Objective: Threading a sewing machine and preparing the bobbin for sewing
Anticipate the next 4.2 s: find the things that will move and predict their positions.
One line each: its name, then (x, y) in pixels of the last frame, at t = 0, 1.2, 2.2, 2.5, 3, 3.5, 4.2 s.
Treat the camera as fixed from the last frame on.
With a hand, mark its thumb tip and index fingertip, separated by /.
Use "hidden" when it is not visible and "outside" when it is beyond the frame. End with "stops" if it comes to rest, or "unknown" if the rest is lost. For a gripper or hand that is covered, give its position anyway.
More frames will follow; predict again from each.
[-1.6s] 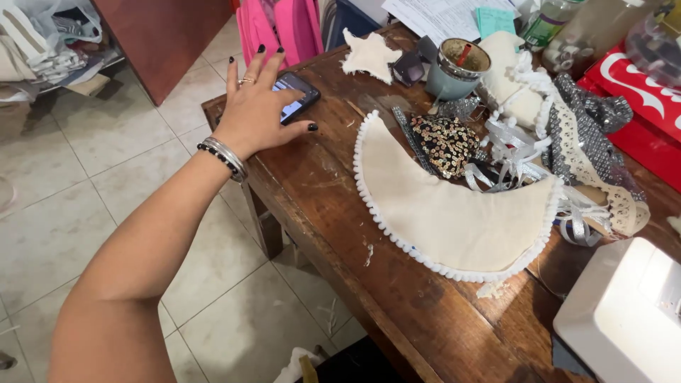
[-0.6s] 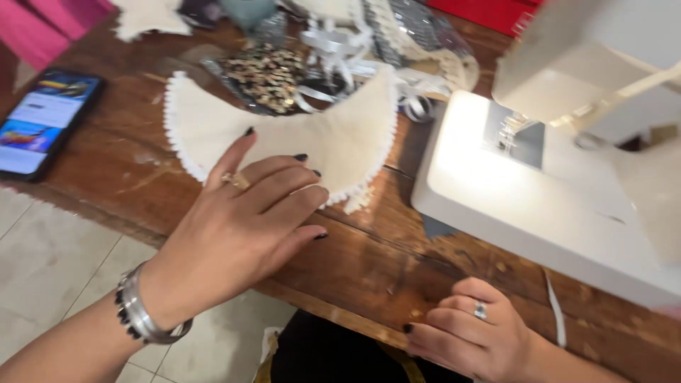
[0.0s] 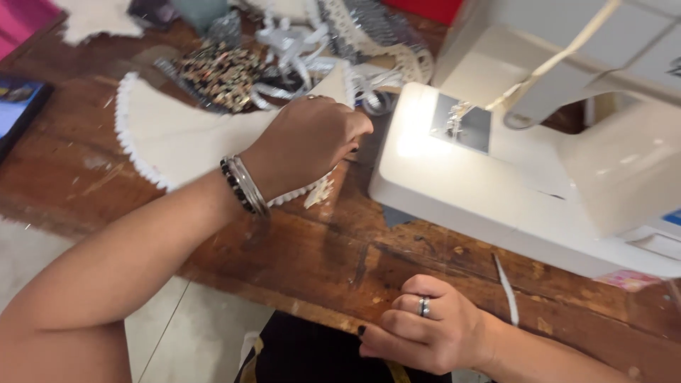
white sewing machine extension table: (424, 176) (424, 176) (439, 181) (353, 170) (384, 22) (427, 62) (427, 62)
white hinged bobbin cover: hidden hidden hidden (447, 147) (447, 147) (433, 169) (427, 166)
left hand: (352, 135)/(348, 148) (417, 192)/(401, 211) (412, 167)/(387, 158) (316, 155)/(313, 140) (364, 28)/outside (390, 179)/(412, 158) (422, 167)/(430, 138)
right hand: (360, 348)/(367, 330) (410, 275)/(404, 277) (569, 235)/(554, 222) (572, 230)/(563, 214) (614, 224)/(598, 212) (614, 217)/(588, 205) (603, 216)/(590, 204)

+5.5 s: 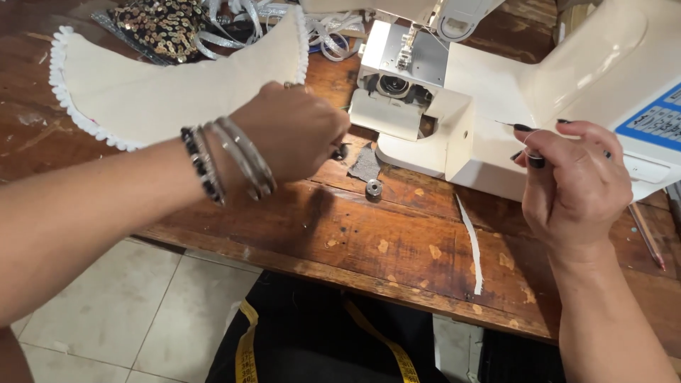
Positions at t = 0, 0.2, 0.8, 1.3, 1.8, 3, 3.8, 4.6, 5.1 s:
small metal bobbin: (373, 189) (373, 189) (347, 237) (313, 297) (381, 313) (396, 304) (421, 311) (421, 291) (427, 300)
strand of white thread: hidden hidden hidden (433, 215) (403, 256) (404, 239) (429, 247) (425, 252) (428, 237)
left hand: (331, 137)/(314, 158) (332, 117)/(323, 142) (368, 195)/(396, 193) (298, 293)/(329, 276) (374, 323)/(387, 289) (391, 311)/(379, 283) (413, 316)/(397, 284) (417, 296)/(397, 269) (422, 304)/(399, 276)
right hand: (544, 142)/(527, 137) (529, 149)/(514, 136) unknown

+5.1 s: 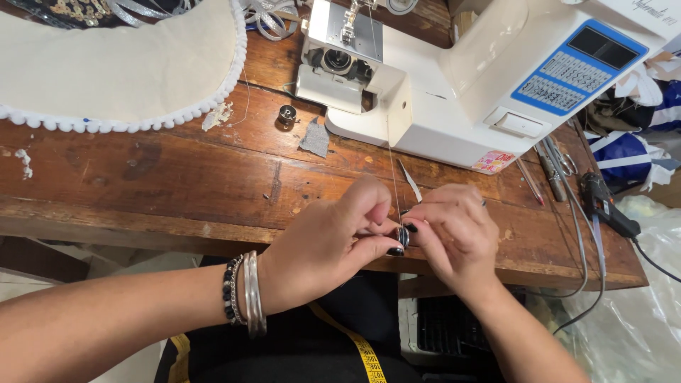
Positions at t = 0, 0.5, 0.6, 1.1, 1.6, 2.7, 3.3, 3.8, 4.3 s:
small metal bobbin: (402, 236) (395, 238) (393, 237) (415, 258) (439, 283) (412, 274) outside outside outside
strand of white thread: (394, 186) hidden hidden hidden (425, 241) (394, 204) outside hidden hidden
left hand: (396, 244)/(375, 221) (388, 242)/(373, 218) (385, 249)/(388, 220) (394, 254)/(411, 245) (416, 254)/(426, 217) (375, 106)/(362, 104) outside outside outside
right hand: (410, 222)/(409, 217) (447, 323)/(456, 337) (453, 357)/(432, 355) (403, 270)/(410, 244) (426, 289)/(445, 267) (406, 288)/(415, 259) outside outside outside

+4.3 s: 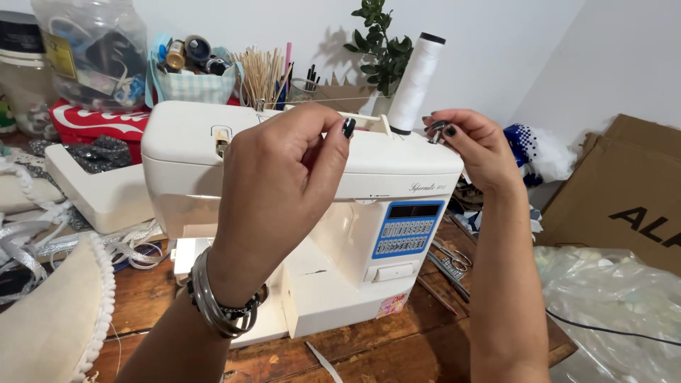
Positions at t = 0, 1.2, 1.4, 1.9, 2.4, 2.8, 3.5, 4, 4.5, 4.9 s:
strand of white thread: hidden hidden hidden (417, 174) hidden hidden (463, 183) (387, 161) (445, 189) (420, 180)
left hand: (338, 129)/(339, 146) (386, 208)/(373, 229) (382, 205)/(367, 227) (445, 233)/(448, 230) (376, 197)/(378, 198) (382, 202)/(377, 210) (479, 226)/(467, 236) (355, 207)/(354, 213) (444, 224)/(441, 231) (454, 240)/(442, 251)
right hand: (447, 128)/(435, 116) (457, 132)/(421, 129) (459, 129)/(428, 128) (454, 129)/(423, 130) (445, 132)/(429, 128) (454, 134)/(426, 131) (462, 131)/(419, 130) (461, 135)/(423, 127) (461, 136)/(423, 130) (466, 130)/(432, 130)

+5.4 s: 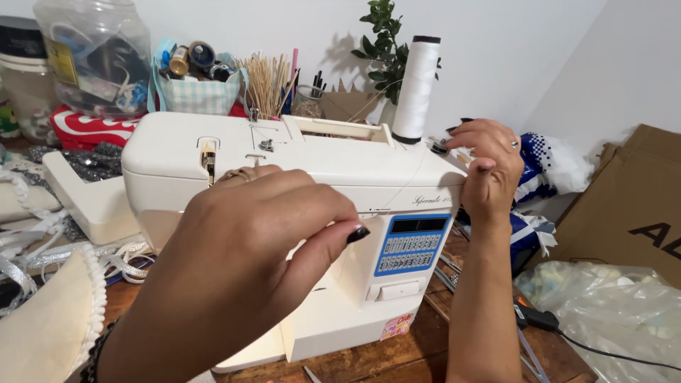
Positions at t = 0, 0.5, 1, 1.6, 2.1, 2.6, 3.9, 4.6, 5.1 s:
white thread spool: (416, 89) (422, 90) (431, 93) (427, 96) (419, 91) stops
strand of white thread: (399, 189) (392, 173) (397, 174) (402, 174) (415, 176) (429, 178) (489, 179) (423, 177) (462, 193)
left hand: (350, 229)/(341, 230) (343, 215)/(350, 212) (450, 253)/(452, 253) (364, 213)/(362, 212) (513, 237)/(514, 232) (394, 218)/(390, 225) (512, 225)/(523, 219) (391, 221)/(387, 222) (322, 218)/(296, 238)
right hand: (489, 163)/(448, 151) (476, 139)/(447, 144) (481, 147)/(439, 141) (475, 143)/(448, 147) (476, 138)/(437, 141) (480, 147)/(438, 144) (475, 137)/(443, 154) (486, 150)/(440, 142) (482, 157)/(446, 150)

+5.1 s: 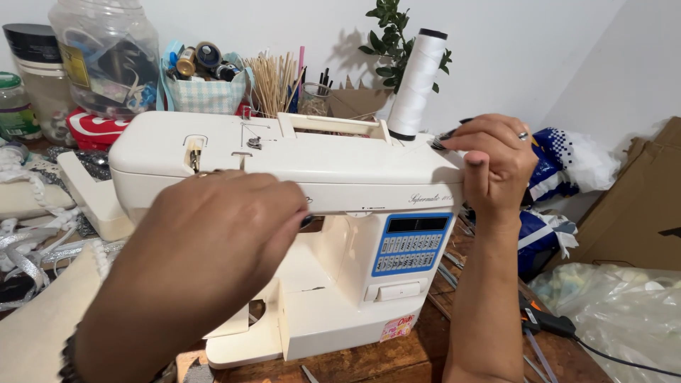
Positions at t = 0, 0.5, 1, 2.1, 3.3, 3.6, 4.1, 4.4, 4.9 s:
white thread spool: (417, 84) (419, 81) (417, 88) (362, 81) (372, 89) (367, 88) (370, 84) (405, 93) (387, 87)
strand of white thread: (449, 191) (488, 205) (396, 207) hidden hidden hidden hidden hidden hidden
left hand: (307, 217)/(281, 236) (497, 271)/(503, 278) (313, 322)/(320, 333) (403, 290)/(418, 297) (340, 197)/(334, 214) (307, 200)/(303, 213) (269, 198)/(276, 219) (391, 221)/(413, 224) (380, 223)/(372, 244)
right hand: (477, 153)/(444, 146) (477, 141)/(435, 137) (481, 157)/(437, 147) (471, 120)/(437, 131) (453, 142)/(435, 137) (468, 148)/(454, 138) (451, 137)/(431, 138) (462, 140)/(440, 137) (444, 131)/(434, 141)

